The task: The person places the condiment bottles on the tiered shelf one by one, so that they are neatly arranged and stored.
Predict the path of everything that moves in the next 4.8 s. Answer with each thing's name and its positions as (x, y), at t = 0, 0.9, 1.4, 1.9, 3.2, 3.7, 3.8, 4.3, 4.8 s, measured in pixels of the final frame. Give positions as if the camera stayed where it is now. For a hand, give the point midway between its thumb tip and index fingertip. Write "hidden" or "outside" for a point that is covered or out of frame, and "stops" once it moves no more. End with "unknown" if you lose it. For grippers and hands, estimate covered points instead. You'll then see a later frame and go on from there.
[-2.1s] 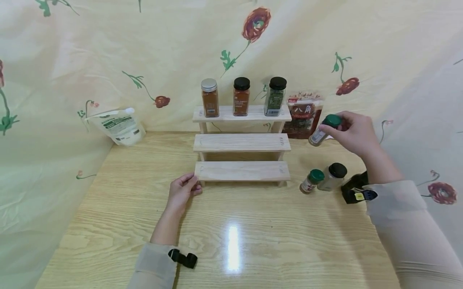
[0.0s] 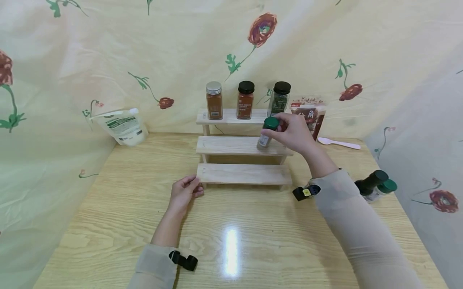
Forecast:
small green-capped spice bottle with pale label: (267, 133) (238, 131) (226, 133) (216, 133) stops
right hand: (272, 127) (243, 126) (229, 127) (218, 129) (256, 152) (284, 163) (289, 161) (309, 164) (321, 176)

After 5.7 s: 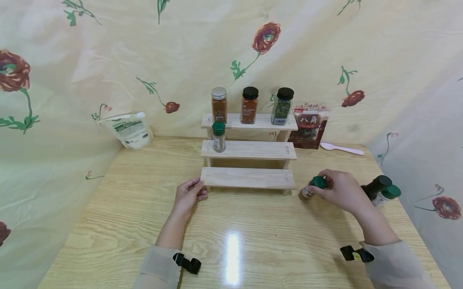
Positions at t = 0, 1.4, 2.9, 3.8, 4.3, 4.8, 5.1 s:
small green-capped spice bottle with red and white label: (313, 187) (286, 153) (248, 136) stops
right hand: (320, 185) (293, 147) (255, 128) (287, 149) (309, 157) (344, 167) (349, 176)

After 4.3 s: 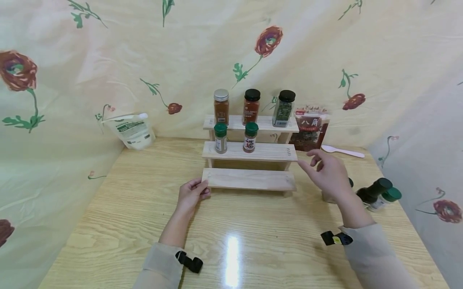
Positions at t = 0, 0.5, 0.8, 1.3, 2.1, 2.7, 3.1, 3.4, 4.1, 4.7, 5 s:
black-capped jar of beige powder: (333, 193) (333, 193) (338, 190) (336, 189) (329, 185) (324, 168) (317, 155) (308, 147) (289, 140) (283, 139) (282, 139)
right hand: (310, 158) (344, 169) (350, 178) (347, 180) (341, 175) (334, 159) (328, 149) (320, 141) (302, 135) (291, 131) (294, 132)

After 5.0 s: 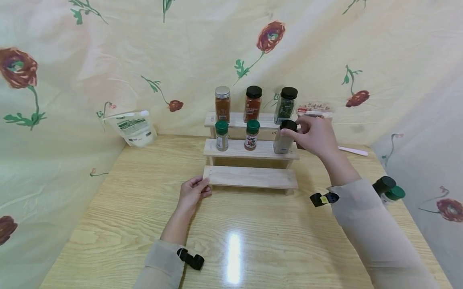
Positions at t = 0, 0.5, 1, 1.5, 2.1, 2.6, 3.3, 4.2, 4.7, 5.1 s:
dark sauce bottle: (383, 185) (383, 185) (383, 185) (383, 185) (383, 185) (383, 185) (371, 194) (341, 179) (328, 173) (313, 165)
right hand: (296, 130) (315, 139) (331, 152) (346, 156) (379, 160) (389, 171) (386, 183) (357, 171) (344, 164) (328, 155)

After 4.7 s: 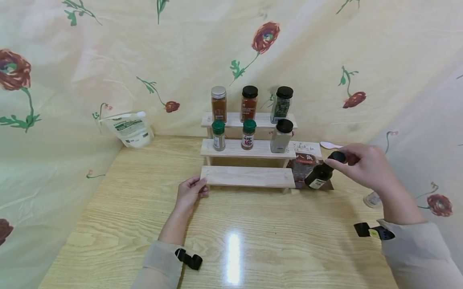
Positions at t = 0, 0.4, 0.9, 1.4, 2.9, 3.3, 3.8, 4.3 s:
dark sauce bottle: (323, 171) (308, 164) (282, 165) (263, 166) (237, 164) stops
right hand: (339, 162) (323, 153) (296, 154) (271, 154) (245, 155) (263, 164) (287, 169) (317, 170)

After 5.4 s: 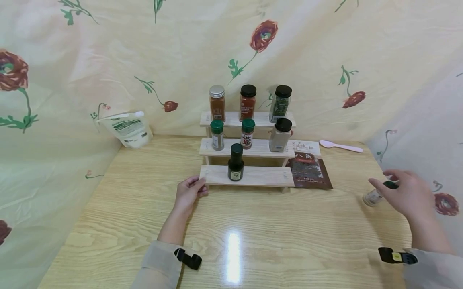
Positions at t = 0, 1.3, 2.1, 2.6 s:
green-capped bottle of white seasoning: (378, 193) (351, 181) (311, 172) (284, 168)
right hand: (386, 178) (358, 180) (317, 168) (289, 163)

